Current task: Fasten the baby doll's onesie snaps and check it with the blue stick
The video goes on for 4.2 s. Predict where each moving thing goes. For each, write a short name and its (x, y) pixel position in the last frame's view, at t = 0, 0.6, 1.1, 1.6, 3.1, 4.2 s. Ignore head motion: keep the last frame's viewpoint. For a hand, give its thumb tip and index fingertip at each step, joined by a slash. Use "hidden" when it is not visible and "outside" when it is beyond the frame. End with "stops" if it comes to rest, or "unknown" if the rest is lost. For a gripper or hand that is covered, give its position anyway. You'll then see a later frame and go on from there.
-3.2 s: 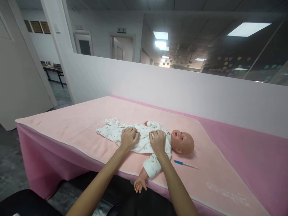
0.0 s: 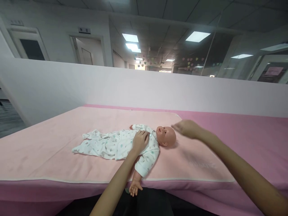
thin stick with blue tip: (174, 127) (171, 135) (170, 154) (171, 155) stops
left hand: (148, 135)/(150, 134) (148, 135)/(150, 134) (151, 135)/(152, 130) (150, 135)/(151, 134) (147, 133)/(148, 129) (142, 136)/(143, 135)

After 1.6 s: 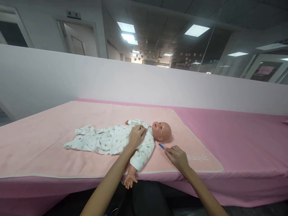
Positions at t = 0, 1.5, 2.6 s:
left hand: (146, 131)/(147, 131) (143, 129)/(144, 125) (138, 132)/(139, 131)
right hand: (167, 151)/(166, 151) (146, 130)/(143, 125) (150, 130)/(145, 125)

